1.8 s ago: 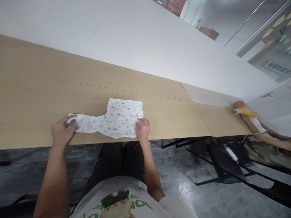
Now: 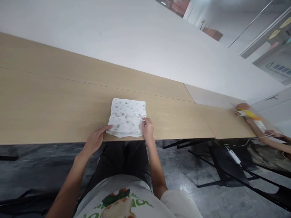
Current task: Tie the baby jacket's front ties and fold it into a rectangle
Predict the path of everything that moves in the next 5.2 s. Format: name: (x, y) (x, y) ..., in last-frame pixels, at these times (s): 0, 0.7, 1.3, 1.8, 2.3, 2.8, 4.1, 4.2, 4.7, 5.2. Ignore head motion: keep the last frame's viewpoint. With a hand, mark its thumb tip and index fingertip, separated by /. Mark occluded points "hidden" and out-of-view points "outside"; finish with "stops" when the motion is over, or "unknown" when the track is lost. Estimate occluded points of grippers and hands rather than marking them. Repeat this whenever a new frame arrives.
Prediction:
white patterned baby jacket: (127, 118) (128, 118) (127, 116) (130, 112) (130, 115) stops
left hand: (103, 133)/(112, 126) (107, 130)/(112, 126) (112, 108)/(111, 109) (117, 107)/(112, 101) (116, 112)/(113, 106) (115, 114)/(113, 108) (122, 117)/(124, 113) (124, 120)/(126, 115) (119, 121)/(115, 111) (111, 120)/(110, 115)
right hand: (144, 123)/(140, 119) (147, 131)/(142, 126) (143, 114)/(144, 111) (147, 110)/(146, 108) (149, 115)/(149, 109) (148, 116)/(149, 111) (142, 117)/(140, 114) (139, 118)/(140, 115) (142, 120)/(144, 114) (148, 120)/(146, 118)

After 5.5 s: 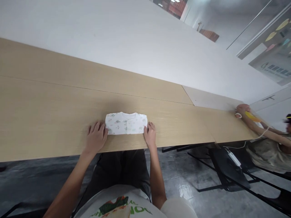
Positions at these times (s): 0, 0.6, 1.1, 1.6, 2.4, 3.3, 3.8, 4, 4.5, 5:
left hand: (106, 129)/(106, 124) (109, 130)/(110, 122) (112, 131)/(113, 123) (112, 131)/(112, 122) (112, 131)/(112, 123) (115, 118)/(117, 114) (115, 118)/(116, 114) (115, 118)/(116, 115) (117, 117)/(115, 116) (90, 110)/(85, 105)
right hand: (146, 126)/(144, 124) (146, 126)/(144, 124) (145, 126)/(144, 124) (145, 126)/(144, 124) (145, 126)/(145, 123) (142, 118)/(141, 116) (142, 118)/(141, 116) (142, 118)/(141, 116) (143, 116)/(143, 116) (168, 118)/(168, 119)

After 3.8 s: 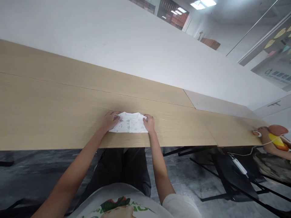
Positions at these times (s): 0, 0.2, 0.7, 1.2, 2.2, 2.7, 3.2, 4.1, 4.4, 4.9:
white patterned baby jacket: (130, 123) (130, 123) (130, 122) (131, 120) (127, 128) (131, 125) (128, 124) (129, 122) stops
left hand: (119, 117)/(120, 113) (119, 117)/(120, 114) (121, 116)/(119, 115) (101, 102)/(97, 98) unknown
right hand: (144, 119)/(143, 117) (144, 119)/(143, 116) (145, 116)/(145, 117) (167, 113)/(168, 115) (154, 119)/(156, 117) (152, 111)/(150, 109) (148, 114)/(150, 113) (134, 109)/(131, 108) stops

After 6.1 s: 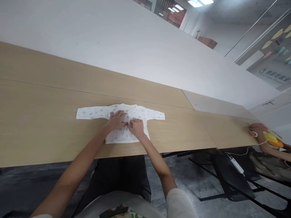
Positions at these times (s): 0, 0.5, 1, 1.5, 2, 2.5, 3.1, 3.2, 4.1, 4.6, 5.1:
left hand: (127, 122)/(127, 114) (127, 120)/(127, 114) (128, 111)/(128, 112) (128, 111)/(129, 112) (127, 111)/(127, 112) (127, 111)/(128, 112) (127, 111)/(129, 111) (127, 111)/(129, 111) (128, 117)/(127, 119) stops
right hand: (128, 124)/(130, 124) (128, 128)/(128, 127) (132, 110)/(130, 109) (131, 111)/(129, 111) (132, 112)/(128, 110) (132, 111)/(130, 109) (132, 112)/(130, 108) (132, 112)/(130, 108) (131, 117)/(130, 117) stops

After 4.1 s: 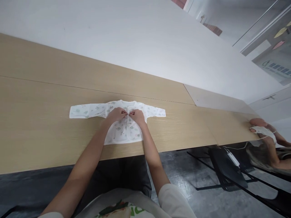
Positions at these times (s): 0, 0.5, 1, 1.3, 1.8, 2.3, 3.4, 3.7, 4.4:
left hand: (127, 114)/(126, 117) (127, 116)/(126, 117) (128, 114)/(127, 117) (130, 113)/(129, 116) (127, 121)/(122, 124) (126, 125)/(125, 127) (128, 120)/(127, 120) (125, 109)/(126, 109) (128, 109)/(128, 108)
right hand: (130, 114)/(129, 115) (130, 116)/(129, 116) (131, 114)/(129, 116) (132, 111)/(130, 110) (128, 125)/(131, 126) (129, 125)/(131, 126) (132, 118)/(135, 122) (130, 106)/(130, 108) (129, 108)/(127, 107)

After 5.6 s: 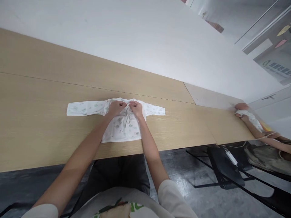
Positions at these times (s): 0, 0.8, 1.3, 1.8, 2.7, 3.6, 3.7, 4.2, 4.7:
left hand: (127, 105)/(127, 107) (126, 105)/(126, 108) (126, 104)/(127, 107) (126, 104)/(127, 106) (126, 104)/(127, 106) (125, 105)/(125, 106) (125, 105)/(125, 106) (124, 106)/(125, 105) (125, 109)/(122, 112)
right hand: (130, 105)/(128, 103) (127, 105)/(128, 107) (127, 105)/(127, 107) (126, 106)/(127, 108) (126, 105)/(128, 106) (126, 106)/(127, 107) (126, 106)/(128, 107) (129, 106)/(127, 108) (128, 111)/(128, 112)

